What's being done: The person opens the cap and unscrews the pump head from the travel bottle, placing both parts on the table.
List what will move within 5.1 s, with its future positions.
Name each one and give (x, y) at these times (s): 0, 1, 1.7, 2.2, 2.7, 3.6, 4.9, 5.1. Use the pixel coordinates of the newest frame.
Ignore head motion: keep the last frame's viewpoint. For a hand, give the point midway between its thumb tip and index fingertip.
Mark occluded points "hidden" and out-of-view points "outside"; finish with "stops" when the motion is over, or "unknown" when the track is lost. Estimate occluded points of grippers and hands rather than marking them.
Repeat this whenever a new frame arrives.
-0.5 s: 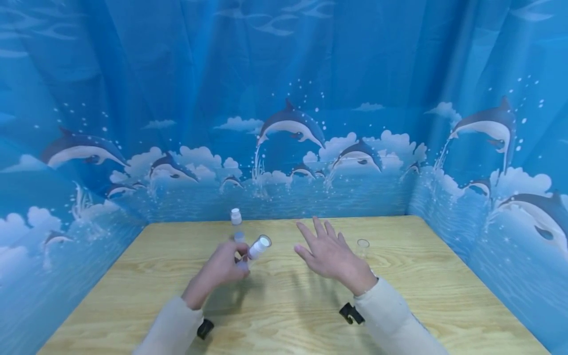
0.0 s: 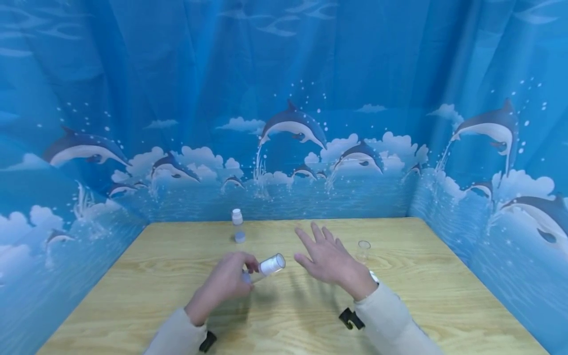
clear travel bottle body: (254, 275) (261, 288) (264, 290) (264, 292) stops
clear plastic cap: (276, 262) (284, 278) (286, 282) (286, 283) (287, 284) (288, 286) stops
white pump head: (271, 265) (279, 280) (281, 283) (282, 285) (282, 285) (282, 287) stops
left hand: (254, 284) (258, 294) (261, 297) (261, 298) (261, 298) (263, 298) stops
right hand: (294, 242) (292, 254) (288, 273) (287, 279) unknown

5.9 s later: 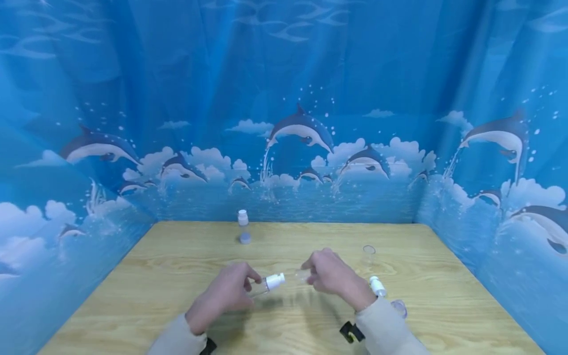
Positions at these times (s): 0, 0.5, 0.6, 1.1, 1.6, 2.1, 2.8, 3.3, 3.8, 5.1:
clear plastic cap: (303, 275) (297, 284) (297, 285) (299, 286) (307, 279) (315, 270) hidden hidden hidden hidden
right hand: (299, 281) (297, 286) (298, 288) (299, 291) (309, 281) (319, 271) (333, 256) (334, 250) stops

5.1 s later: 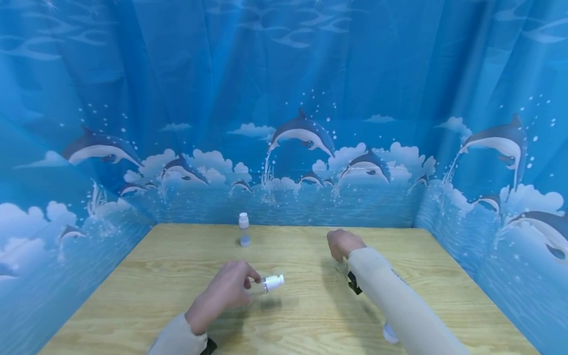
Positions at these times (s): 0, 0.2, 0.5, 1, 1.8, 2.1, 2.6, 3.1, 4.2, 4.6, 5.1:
right hand: (338, 256) (337, 256) (336, 256) (336, 258) (335, 260) (336, 259) (334, 259) (321, 252) (301, 261) (300, 266) (293, 282)

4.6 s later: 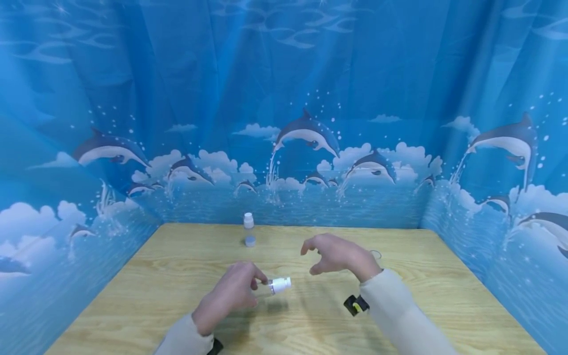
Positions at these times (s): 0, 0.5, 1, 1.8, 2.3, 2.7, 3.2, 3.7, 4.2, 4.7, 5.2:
right hand: (304, 266) (297, 282) (295, 287) (295, 289) (293, 288) (292, 289) (289, 290) (287, 292) (285, 296) stops

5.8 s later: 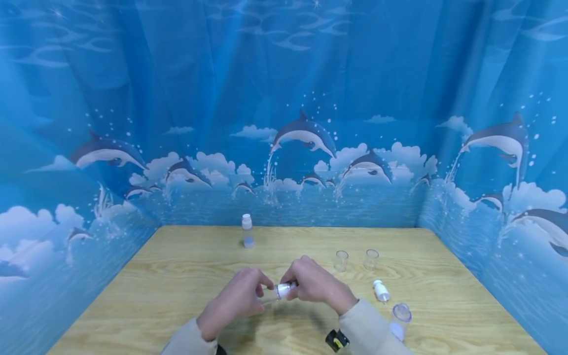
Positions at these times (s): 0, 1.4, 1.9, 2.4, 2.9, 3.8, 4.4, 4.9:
right hand: (282, 295) (279, 290) (281, 291) (281, 290) (279, 288) (277, 281) (277, 284) (276, 287)

